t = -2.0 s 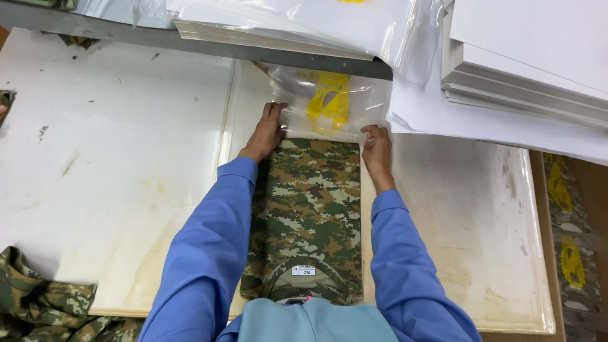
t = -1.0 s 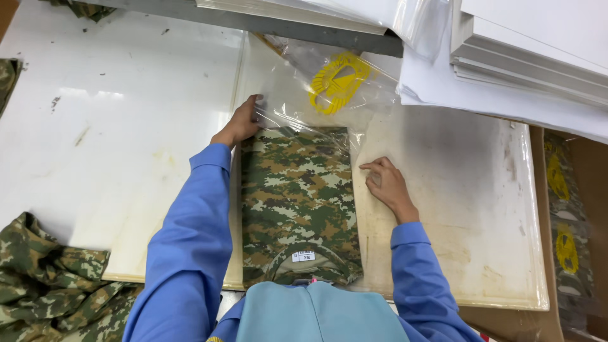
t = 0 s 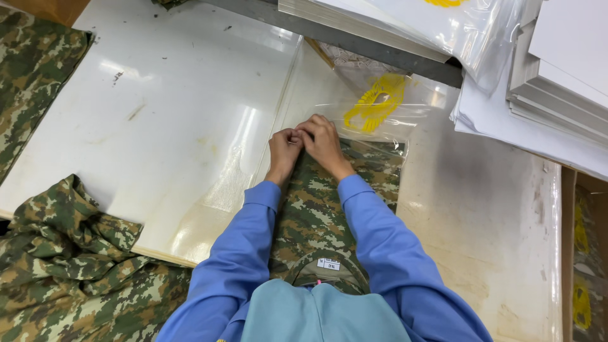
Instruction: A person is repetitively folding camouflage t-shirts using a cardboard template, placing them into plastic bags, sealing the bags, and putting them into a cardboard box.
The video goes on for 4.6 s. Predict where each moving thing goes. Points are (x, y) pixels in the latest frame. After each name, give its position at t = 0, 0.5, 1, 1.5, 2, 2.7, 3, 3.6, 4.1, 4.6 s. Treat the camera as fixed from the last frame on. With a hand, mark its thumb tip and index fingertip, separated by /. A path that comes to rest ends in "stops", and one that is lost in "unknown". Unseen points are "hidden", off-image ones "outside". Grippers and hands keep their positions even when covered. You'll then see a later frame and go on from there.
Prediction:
folded camouflage t-shirt: (331, 211) (336, 210) (332, 213) (335, 208) (341, 209) (346, 203) (344, 218) (345, 220) (341, 217) (349, 226)
clear plastic bag with yellow emblem: (369, 112) (369, 111) (358, 120) (362, 116) (355, 122) (355, 126) (361, 144) (363, 155) (348, 209) (354, 220)
left hand: (301, 141)/(303, 140) (302, 149)/(294, 136) (285, 150)/(286, 147) (296, 139)/(299, 139) (291, 153)/(297, 148) (312, 151)/(308, 147) (310, 172)/(309, 163) (308, 188)/(308, 181) (286, 278)/(288, 274) (293, 288)/(296, 279)
right hand: (301, 137)/(298, 136) (374, 166)/(365, 156) (388, 177)/(387, 178) (385, 191)/(381, 174) (287, 195)/(293, 189) (403, 161)/(406, 165) (400, 194)/(399, 190) (400, 207)/(399, 199) (389, 299)/(385, 288) (397, 313)/(400, 302)

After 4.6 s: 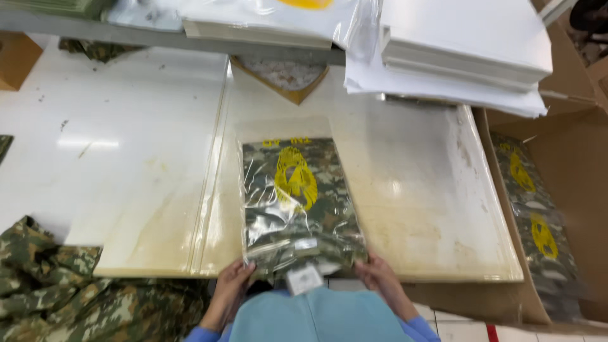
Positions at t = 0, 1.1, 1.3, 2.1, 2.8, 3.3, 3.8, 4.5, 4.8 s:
folded camouflage t-shirt: (300, 207) (287, 209) (282, 207) (273, 214) (251, 225) outside outside (534, 172) hidden
clear plastic bag with yellow emblem: (298, 198) (288, 203) (283, 202) (275, 210) (256, 224) outside outside (535, 168) hidden
left hand: (255, 270)/(257, 264) (246, 288)/(245, 287) (248, 293)/(248, 289) (256, 304)/(255, 296) (225, 317)/(222, 308) (514, 289)/(542, 279) outside (487, 236)/(474, 234) (318, 232)/(310, 224)
right hand: (357, 271)/(359, 262) (325, 268)/(331, 256) (321, 267)/(331, 255) (279, 288)/(286, 278) (345, 270)/(349, 269) unknown

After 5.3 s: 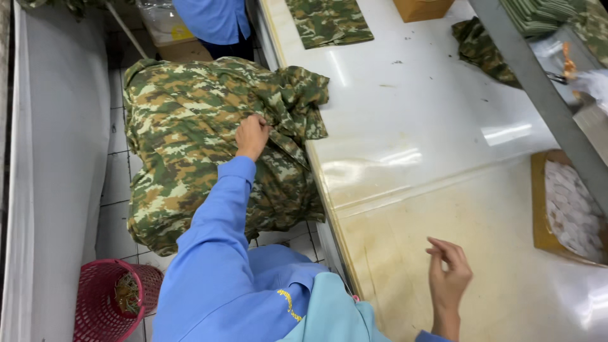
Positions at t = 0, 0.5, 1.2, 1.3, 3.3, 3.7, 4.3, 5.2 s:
camouflage t-shirt: (214, 147) (199, 108) (440, 182) (445, 195) outside (480, 233) (489, 289) (497, 301)
left hand: (268, 133)/(264, 133) (311, 117)/(307, 119) (346, 184)/(336, 146) (340, 182)/(332, 154) outside (380, 80)/(401, 56) (418, 189)/(432, 178) (481, 214)/(499, 199)
right hand: (437, 257)/(430, 249) (287, 162)/(296, 164) (388, 267)/(399, 260) (349, 263)/(372, 254) unknown

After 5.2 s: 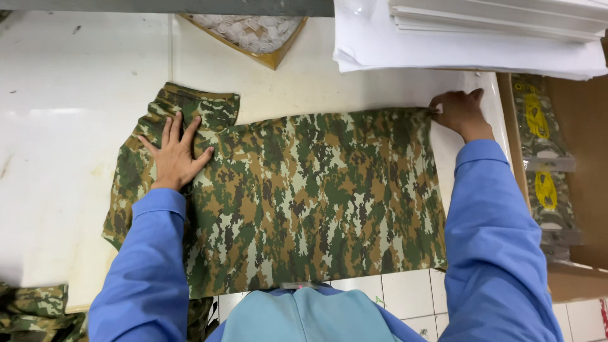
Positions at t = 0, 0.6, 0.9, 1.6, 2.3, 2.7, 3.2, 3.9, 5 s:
camouflage t-shirt: (299, 195) (284, 199) (288, 219) (190, 280) stops
white cardboard template sheet: hidden outside outside outside (114, 203) (248, 263) (185, 251) (183, 245) (177, 253)
left hand: (212, 153)/(199, 123) (199, 138)/(189, 115) (190, 151)/(178, 123) outside/(92, 332) (66, 322)/(124, 268) (131, 270)/(165, 235) (92, 320)/(106, 296) (109, 334)/(87, 325) (108, 341)/(97, 336)
right hand: (431, 125)/(433, 111) (373, 125)/(381, 105) (366, 137)/(369, 117) outside (337, 286)/(313, 280) (362, 227)/(344, 203) (263, 211)/(267, 180) (270, 197)/(282, 169) (260, 208)/(275, 177)

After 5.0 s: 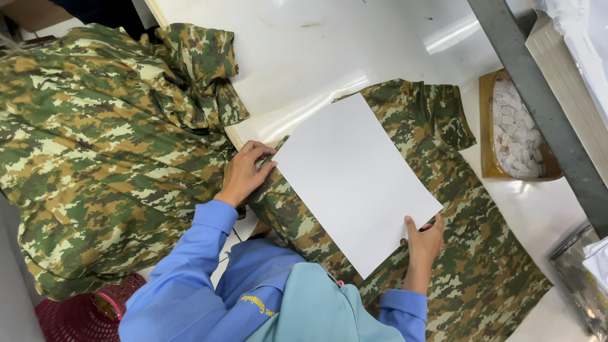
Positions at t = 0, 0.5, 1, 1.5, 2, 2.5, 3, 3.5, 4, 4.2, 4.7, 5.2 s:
camouflage t-shirt: (442, 223) (423, 225) (457, 259) (452, 249) (440, 235) (436, 236) (404, 225) (416, 224) (421, 242) (417, 245) (412, 259) (420, 261)
white cardboard template sheet: (354, 182) (360, 180) (360, 167) (332, 123) stops
left hand: (273, 170)/(275, 159) (276, 209)/(262, 189) (322, 196)/(309, 215) (376, 192)/(393, 180) (381, 227)/(389, 222) (386, 222)/(387, 222) (429, 178)/(437, 172) (442, 104)/(435, 86) (326, 178)/(333, 184) (348, 200)/(357, 203) (381, 226)/(399, 217) (380, 271)/(394, 258)
right hand: (410, 224)/(438, 222) (410, 224)/(433, 209) (380, 236)/(388, 208) (388, 233)/(400, 225) outside outside (535, 338)/(548, 338) (552, 286)/(569, 276) outside outside outside (379, 258)/(381, 246)

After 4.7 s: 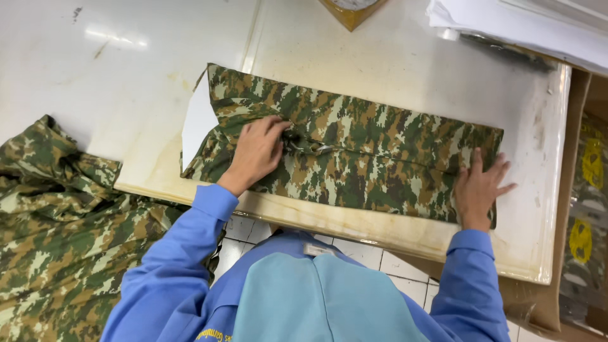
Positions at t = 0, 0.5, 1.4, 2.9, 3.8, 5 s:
camouflage t-shirt: (342, 150) (336, 147) (305, 152) (324, 129) (318, 120) (309, 146)
left hand: (284, 149)/(290, 130) (313, 183)/(316, 164) (213, 139)/(211, 138) (210, 121)/(211, 126) (210, 116)/(204, 128) (216, 136)/(214, 134)
right hand: (459, 171)/(468, 155) (315, 173)/(313, 162) (220, 145)/(217, 136) (231, 142)/(218, 130) outside (193, 122)/(191, 128)

